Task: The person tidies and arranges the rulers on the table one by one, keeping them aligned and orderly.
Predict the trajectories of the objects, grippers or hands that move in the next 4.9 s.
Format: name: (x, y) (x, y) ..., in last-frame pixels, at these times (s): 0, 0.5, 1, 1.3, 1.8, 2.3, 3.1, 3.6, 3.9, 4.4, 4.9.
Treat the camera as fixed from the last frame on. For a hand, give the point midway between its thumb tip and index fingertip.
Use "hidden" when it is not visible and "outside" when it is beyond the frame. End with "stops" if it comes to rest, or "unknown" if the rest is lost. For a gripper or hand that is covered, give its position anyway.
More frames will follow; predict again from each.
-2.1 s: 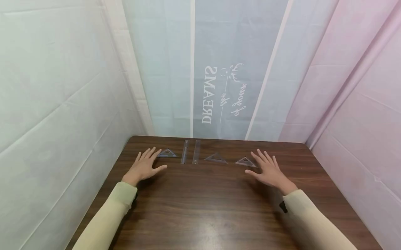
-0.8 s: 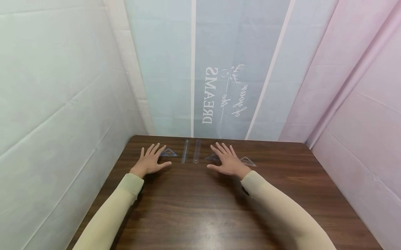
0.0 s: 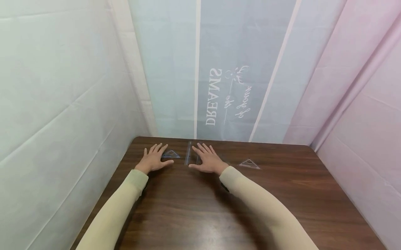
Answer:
blue transparent triangle ruler: (172, 155) (172, 155) (172, 155) (172, 155) (172, 154) (173, 154) (172, 154) (172, 154) (172, 154) (174, 154) (179, 159)
right hand: (193, 157) (185, 155) (180, 155) (180, 158) unknown

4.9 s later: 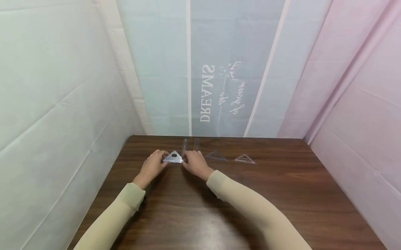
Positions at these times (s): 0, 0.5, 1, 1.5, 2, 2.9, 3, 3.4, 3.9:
blue transparent triangle ruler: (174, 158) (176, 165) (175, 175) (173, 184) (169, 192) (164, 202) stops
left hand: (170, 159) (171, 168) (170, 178) (168, 188) (164, 196) (159, 206) stops
right hand: (184, 162) (187, 171) (187, 182) (186, 191) (182, 201) (176, 209) stops

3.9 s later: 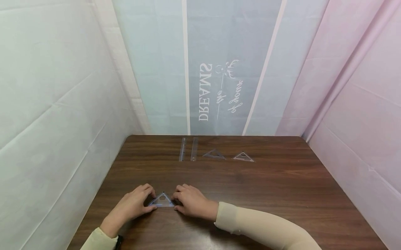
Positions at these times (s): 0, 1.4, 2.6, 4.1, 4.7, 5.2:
blue transparent triangle ruler: (163, 201) (174, 200) stops
left hand: (157, 206) (194, 165) (213, 154) stops
right hand: (175, 207) (205, 174) (224, 154) stops

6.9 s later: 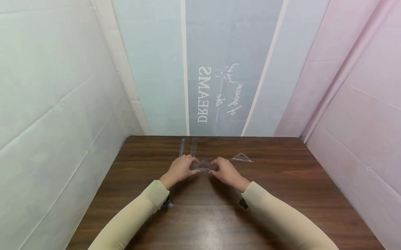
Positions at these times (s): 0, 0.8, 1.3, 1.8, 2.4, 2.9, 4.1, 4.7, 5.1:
clear gray triangle ruler: (204, 166) (201, 175) (199, 184) (197, 192) (194, 199) (193, 200) (194, 200) (198, 202) (198, 202)
left hand: (201, 169) (198, 179) (196, 187) (194, 195) (190, 201) (189, 202) (189, 202) (199, 192) (210, 184)
right hand: (213, 170) (210, 180) (209, 188) (207, 197) (204, 205) (203, 205) (203, 204) (208, 196) (217, 189)

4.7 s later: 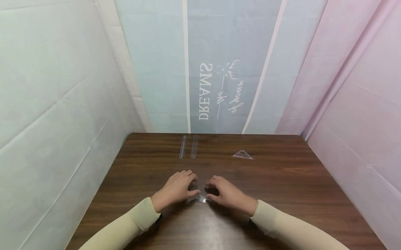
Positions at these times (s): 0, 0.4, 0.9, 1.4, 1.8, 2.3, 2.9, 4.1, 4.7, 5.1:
left hand: (200, 188) (211, 180) (221, 169) (228, 163) (234, 159) (238, 158) stops
right hand: (209, 193) (217, 186) (232, 175) (245, 167) (248, 162) (253, 160) stops

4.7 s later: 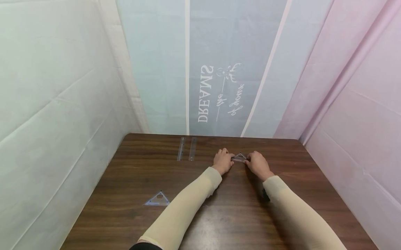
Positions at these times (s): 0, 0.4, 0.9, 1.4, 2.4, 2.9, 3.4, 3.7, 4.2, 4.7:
pale pink transparent triangle ruler: (241, 158) (240, 159) (237, 158) (232, 159) (223, 160) (220, 163) (220, 168) (220, 173) (220, 180) (221, 189)
left hand: (238, 159) (238, 161) (235, 160) (230, 160) (221, 161) (218, 165) (218, 170) (219, 175) (219, 183) (219, 192)
right hand: (250, 163) (250, 163) (247, 162) (242, 162) (232, 164) (228, 168) (228, 173) (230, 177) (230, 184) (231, 194)

